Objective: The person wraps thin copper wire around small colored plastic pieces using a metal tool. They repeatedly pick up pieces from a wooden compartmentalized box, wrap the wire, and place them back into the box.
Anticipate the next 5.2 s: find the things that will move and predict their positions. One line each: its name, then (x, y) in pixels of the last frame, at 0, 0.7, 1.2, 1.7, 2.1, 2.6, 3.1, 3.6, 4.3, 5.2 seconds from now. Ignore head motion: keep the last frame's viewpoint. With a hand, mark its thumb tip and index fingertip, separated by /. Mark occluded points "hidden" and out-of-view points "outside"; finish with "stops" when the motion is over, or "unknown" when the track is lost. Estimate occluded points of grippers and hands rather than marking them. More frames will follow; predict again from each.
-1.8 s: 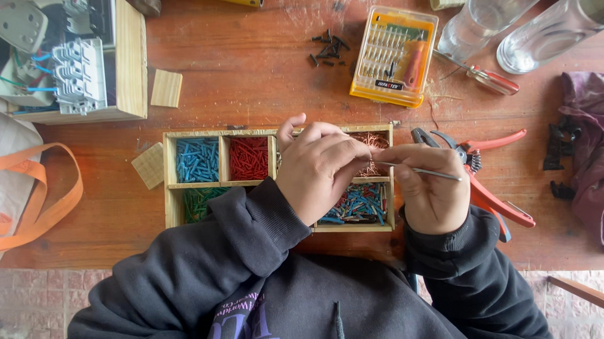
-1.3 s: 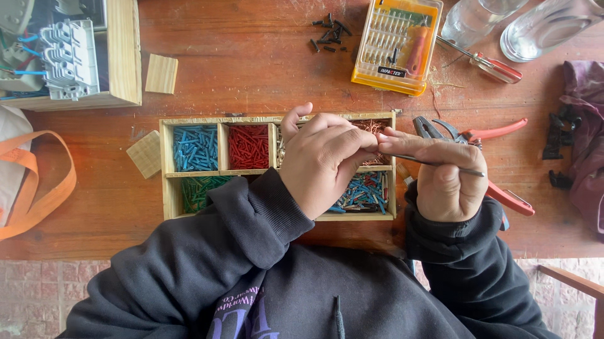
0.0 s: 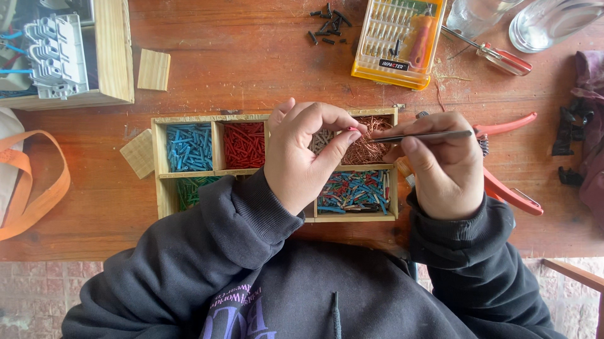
metal tweezers: (422, 137) (420, 139) (415, 144) (414, 141) (414, 141) (414, 140) (414, 141) (413, 148) (406, 153) (402, 161)
short red insulated wire piece: (356, 130) (363, 137) (368, 142) (361, 142) (359, 141) (358, 142) (357, 140) (353, 135) (359, 138) (360, 138)
left hand: (358, 130)/(355, 133) (365, 137)/(362, 139) (363, 142)/(358, 151) (362, 141)/(355, 143) (360, 140)/(354, 143) (361, 142)/(353, 142) (359, 141)/(353, 142) (353, 135)/(348, 138) (360, 137)/(357, 140) (362, 138)/(357, 137)
right hand: (408, 137)/(415, 135) (404, 138)/(413, 133) (399, 138)/(409, 140) (400, 138)/(407, 137) (399, 139)/(409, 138) (400, 139)/(408, 136) (401, 140)/(409, 139) (397, 142)/(407, 141) (385, 148)/(392, 147) (384, 150)/(386, 150)

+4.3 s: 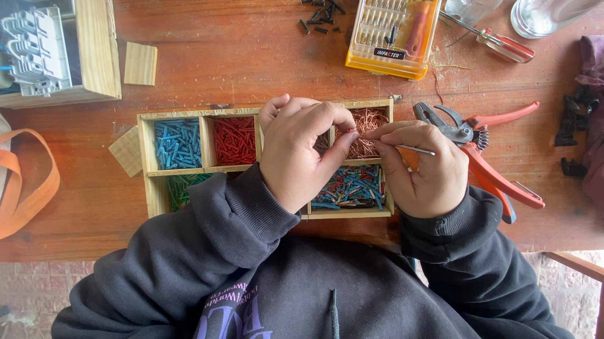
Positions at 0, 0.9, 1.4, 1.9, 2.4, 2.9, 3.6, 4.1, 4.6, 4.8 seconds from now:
metal tweezers: (401, 146) (397, 154) (400, 153) (395, 156) (402, 156) (396, 158) (395, 157) (398, 155) stops
short red insulated wire piece: (352, 131) (352, 131) (348, 126) (353, 130) (351, 129) (353, 131) (352, 128) (351, 127) (340, 121) (340, 121)
left hand: (353, 129)/(350, 133) (355, 130)/(350, 130) (355, 127)/(345, 130) (357, 133)/(351, 132) (354, 129)/(348, 129) (357, 134)/(350, 135) (354, 130)/(348, 130) (355, 131)/(347, 132) (344, 123)/(339, 127) (343, 122)/(339, 124)

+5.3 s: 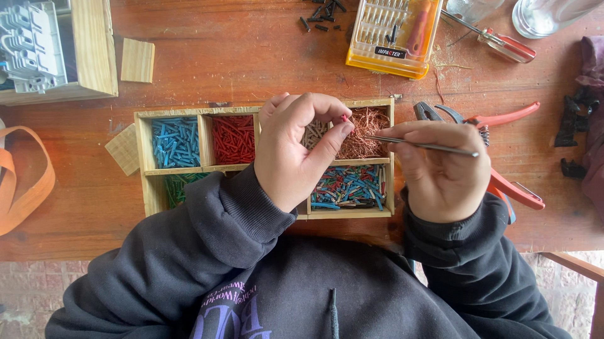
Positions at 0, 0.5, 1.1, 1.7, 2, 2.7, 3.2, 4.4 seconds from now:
metal tweezers: (422, 145) (429, 147) (433, 148) (419, 136) (419, 130) (258, 142) (264, 157) (319, 182)
short red insulated wire piece: (344, 119) (362, 141) (353, 123) (356, 129) (360, 133) (224, 141) hidden hidden
left hand: (348, 123)/(344, 119) (363, 138)/(360, 136) (360, 128)/(354, 128) (353, 128)/(352, 128) (354, 124)/(355, 136) (30, 151)/(72, 111) (164, 134)/(174, 127) (173, 131)/(181, 118)
right hand: (399, 143)/(410, 140) (414, 146)/(431, 144) (416, 146)/(433, 140) (405, 133)/(422, 133) (403, 123)/(420, 134) (253, 140)/(259, 135) (253, 161)/(239, 153) (302, 187)/(296, 175)

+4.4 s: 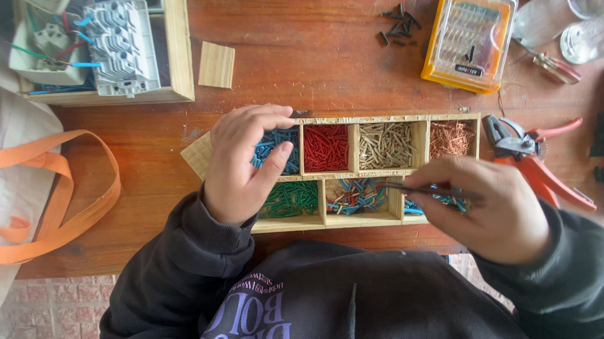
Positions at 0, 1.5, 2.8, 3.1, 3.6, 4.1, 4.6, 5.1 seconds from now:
metal tweezers: (432, 191) (354, 196) (495, 176) (553, 133) (550, 139) (586, 156) (549, 160) (573, 160)
short red insulated wire piece: hidden (335, 197) (470, 162) (482, 122) (486, 128) (511, 145) (487, 154) (500, 146)
left hand: (290, 142)/(292, 128) (291, 150)/(295, 140) (481, 175)/(480, 160) (477, 130)/(478, 122) (489, 119)/(494, 108) (506, 140)/(495, 134) (473, 157)/(483, 150) (489, 145)/(499, 139)
right hand: (411, 196)/(405, 185) (370, 201)/(367, 204) (500, 182)/(496, 172) (556, 143)/(541, 125) (502, 173)/(526, 113) outside/(526, 143) (513, 149)/(518, 142) (534, 153)/(550, 150)

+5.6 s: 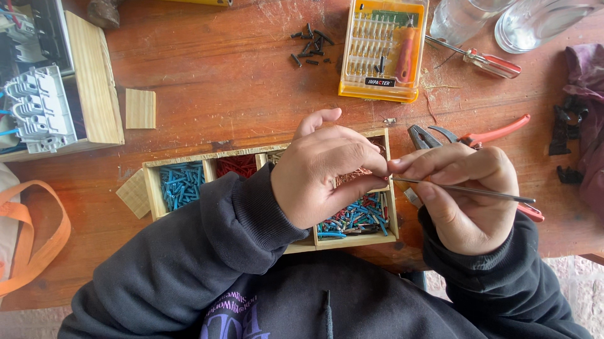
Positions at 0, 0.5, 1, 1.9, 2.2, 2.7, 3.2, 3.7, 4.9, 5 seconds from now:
metal tweezers: (462, 189) (457, 192) (457, 188) (446, 211) (440, 215) (447, 170) (443, 167) (444, 201) (454, 186) (459, 191)
short red insulated wire piece: (388, 177) (387, 178) hidden hidden hidden (385, 168) (380, 164) (384, 177) (389, 173) (391, 177)
left hand: (387, 183)/(384, 173) (384, 173)/(385, 174) (383, 172)/(387, 175) (387, 169)/(385, 173) (386, 168)/(384, 171) (386, 173)/(379, 159) (382, 168)/(376, 163) (389, 176)/(379, 181) (392, 174)/(385, 169) (396, 175)/(386, 174)
right hand: (419, 186)/(439, 185) (414, 188)/(435, 187) (412, 183)/(433, 185) (399, 189)/(405, 196) (390, 187)/(397, 191) (405, 167)/(390, 157) (445, 157)/(411, 158) (427, 176)/(406, 191) (446, 163)/(452, 152) (449, 163)/(452, 158)

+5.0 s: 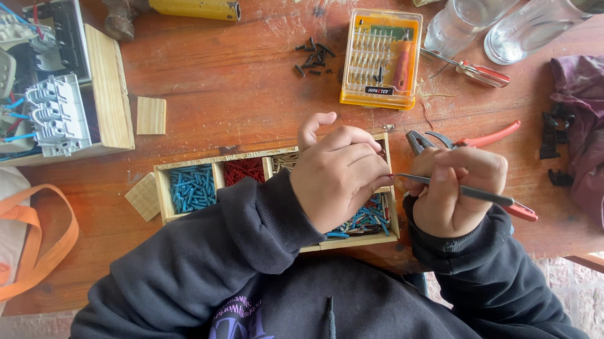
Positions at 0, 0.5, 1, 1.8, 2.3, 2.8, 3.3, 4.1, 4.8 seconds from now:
metal tweezers: (455, 187) (439, 206) (435, 195) (453, 201) (478, 158) (437, 170) (399, 173) (434, 174) (418, 171)
short red insulated wire piece: (391, 176) (389, 176) (390, 175) (392, 184) (380, 165) (368, 147) (374, 151) (356, 137) (364, 149)
left hand: (396, 174)/(386, 174) (384, 163)/(384, 179) (395, 169)/(387, 175) (403, 177)/(393, 180) (392, 165)/(386, 164) (362, 137)/(365, 138) (370, 145)/(372, 145) (370, 142)/(361, 149) (376, 153)/(363, 155)
right hand: (445, 162)/(448, 157) (426, 184)/(417, 175) (424, 167)/(410, 159) (470, 186)/(454, 176) (535, 175)/(491, 139) (402, 163)/(393, 161) (380, 163)/(378, 155) (414, 159)/(385, 152) (409, 169)/(390, 153)

